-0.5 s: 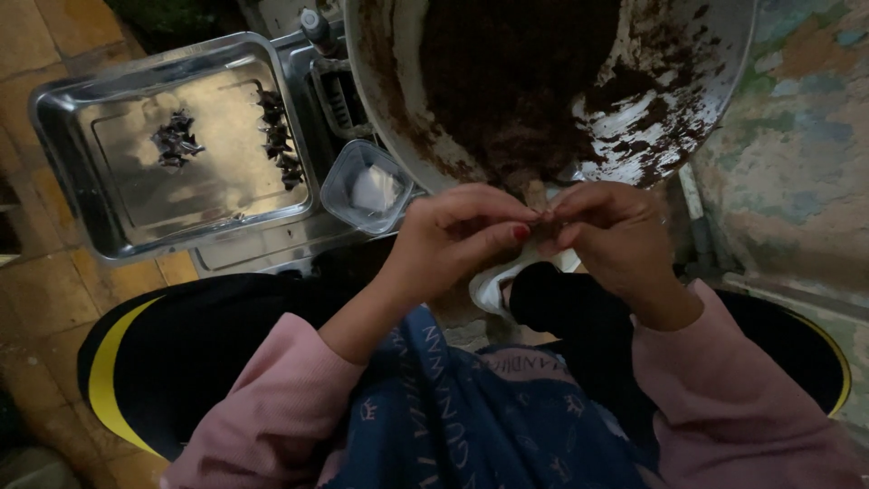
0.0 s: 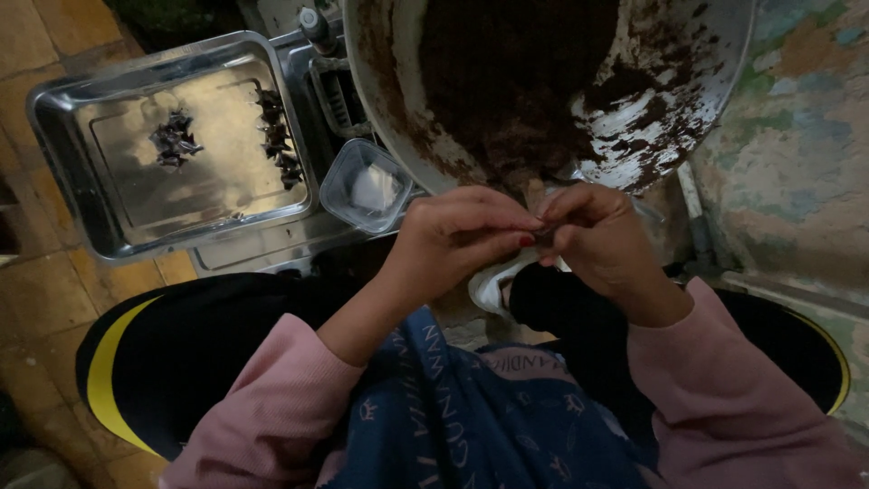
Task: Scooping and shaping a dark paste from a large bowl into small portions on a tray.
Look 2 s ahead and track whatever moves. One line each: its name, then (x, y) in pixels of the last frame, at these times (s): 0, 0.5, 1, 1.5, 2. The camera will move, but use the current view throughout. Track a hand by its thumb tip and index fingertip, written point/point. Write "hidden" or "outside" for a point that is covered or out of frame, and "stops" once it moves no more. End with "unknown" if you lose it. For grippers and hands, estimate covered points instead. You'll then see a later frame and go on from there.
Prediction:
small portion of dark paste in clear plastic wrapper: (543, 234) (537, 233) (528, 220) (520, 212) (530, 226)
left hand: (531, 235)/(539, 220) (529, 235)/(539, 218) (518, 216)/(521, 199) (503, 207)/(503, 178) (522, 226)/(522, 209)
right hand: (550, 238)/(552, 220) (537, 233)/(546, 222) (540, 232)/(538, 204) (536, 257)/(536, 199) (534, 231)/(537, 210)

